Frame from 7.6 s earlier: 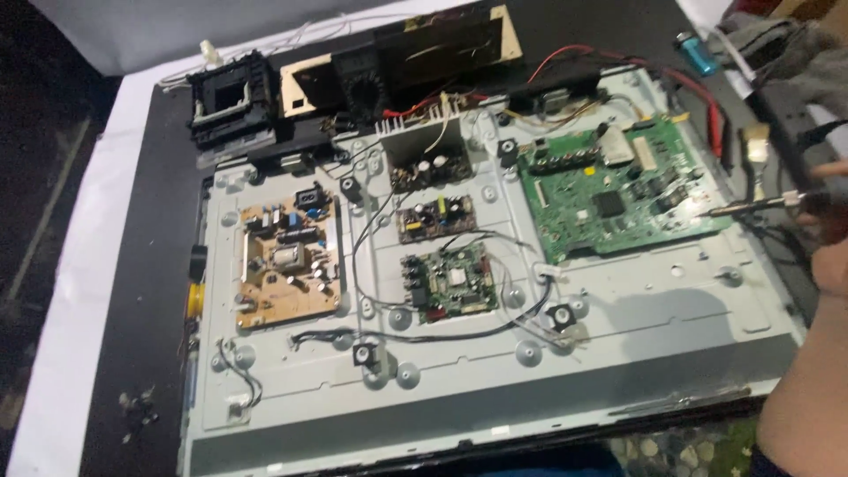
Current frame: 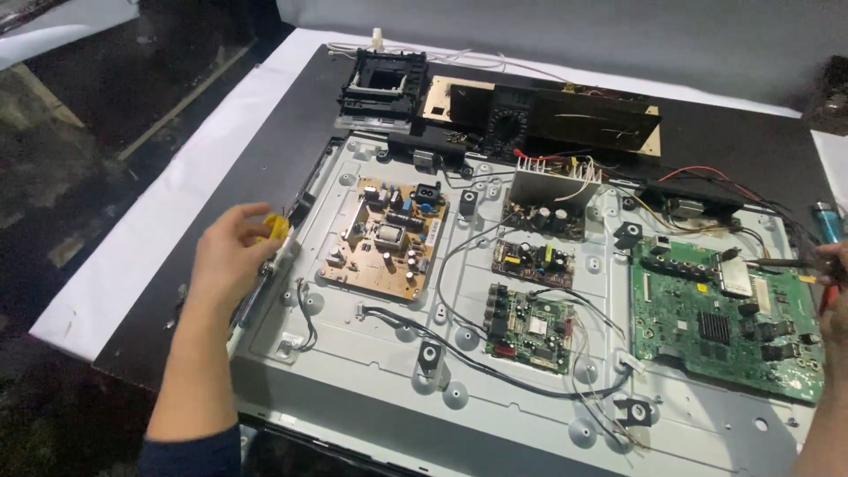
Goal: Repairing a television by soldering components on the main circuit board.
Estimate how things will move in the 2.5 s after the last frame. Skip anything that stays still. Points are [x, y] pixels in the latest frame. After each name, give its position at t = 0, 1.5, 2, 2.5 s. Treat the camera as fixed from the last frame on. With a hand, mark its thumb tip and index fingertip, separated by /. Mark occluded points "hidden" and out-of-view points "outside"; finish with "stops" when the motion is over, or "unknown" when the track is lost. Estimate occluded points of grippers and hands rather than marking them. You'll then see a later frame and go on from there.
yellow solder wire spool: [276, 228] [775, 251] stops
right hand: [837, 246]/[817, 247] [788, 240]/[789, 241] stops

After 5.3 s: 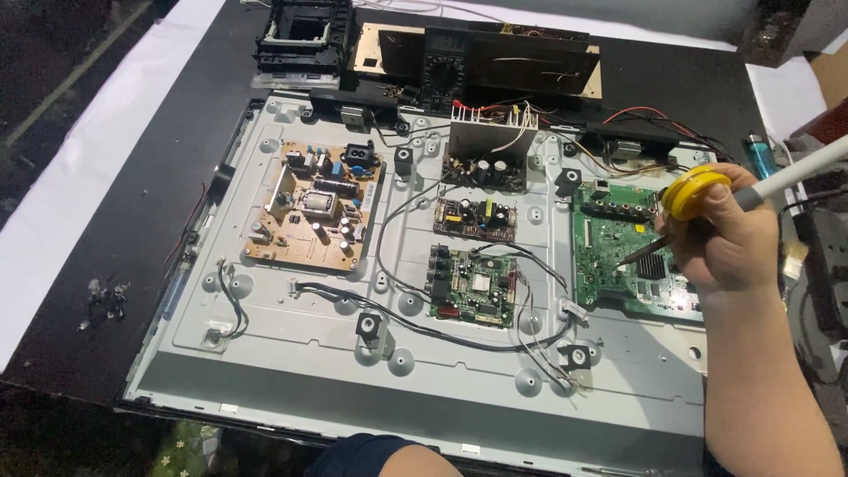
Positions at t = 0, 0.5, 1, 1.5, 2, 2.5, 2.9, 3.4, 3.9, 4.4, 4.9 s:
right hand: [707, 180]/[709, 178] [711, 181]/[712, 178] [704, 184]/[706, 179] [698, 177]/[704, 170] [693, 178]/[700, 171] [693, 177]/[702, 171] [695, 178]/[702, 171] [693, 178]/[700, 174] [688, 180]/[696, 173] stops

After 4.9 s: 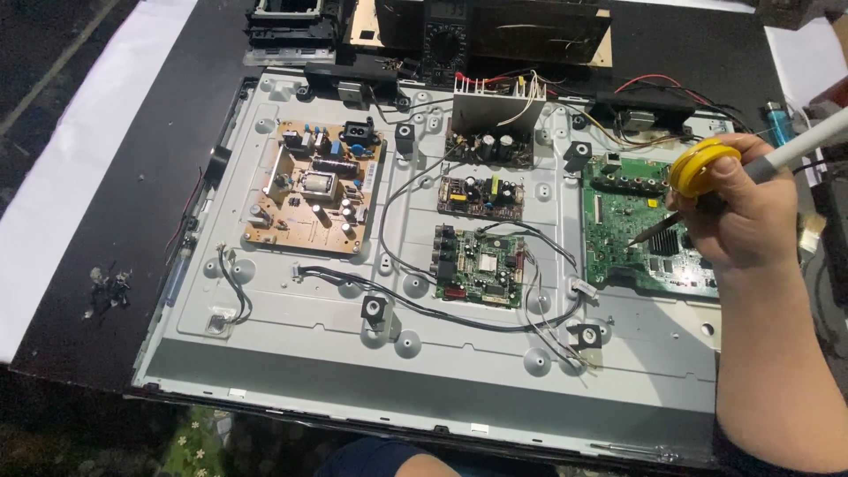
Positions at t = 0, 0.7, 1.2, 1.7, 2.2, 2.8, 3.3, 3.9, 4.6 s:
white-handled soldering iron: [757, 171] [759, 172] [750, 177] [773, 173] [787, 180] [821, 173] [836, 166] outside outside
yellow solder wire spool: [704, 167] [705, 169] [699, 178] [692, 167] [694, 173] [682, 178] [646, 179] [714, 162] [699, 131]
right hand: [709, 159]/[718, 149] [709, 159]/[721, 149] [696, 166]/[703, 161] [718, 153]/[715, 150] [741, 159]/[743, 168] [767, 149]/[776, 169] [783, 141]/[792, 158] outside outside

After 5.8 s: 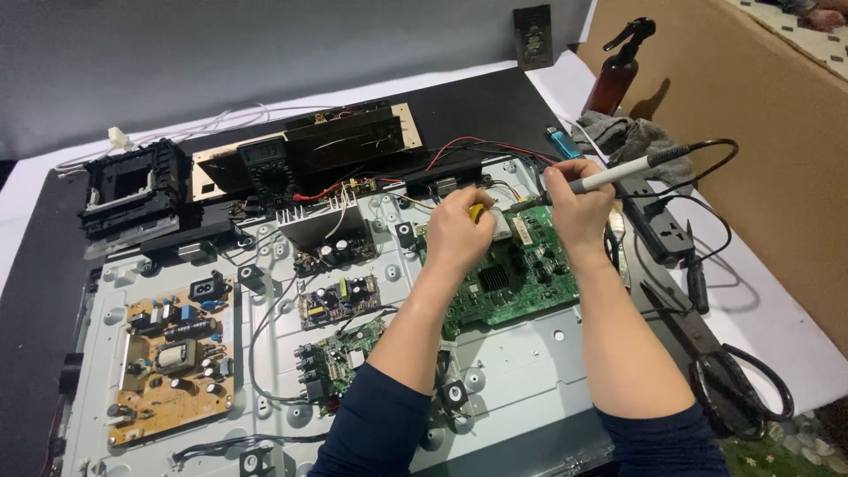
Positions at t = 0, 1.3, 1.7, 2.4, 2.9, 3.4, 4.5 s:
white-handled soldering iron: [580, 186] [611, 185] stops
yellow solder wire spool: [477, 212] [491, 220] [498, 225] [499, 225] [491, 223] [494, 225] [497, 228]
left hand: [483, 216]/[493, 207] [502, 221]/[509, 213] [508, 225]/[515, 218] stops
right hand: [546, 173]/[551, 171] [584, 178]/[581, 170] stops

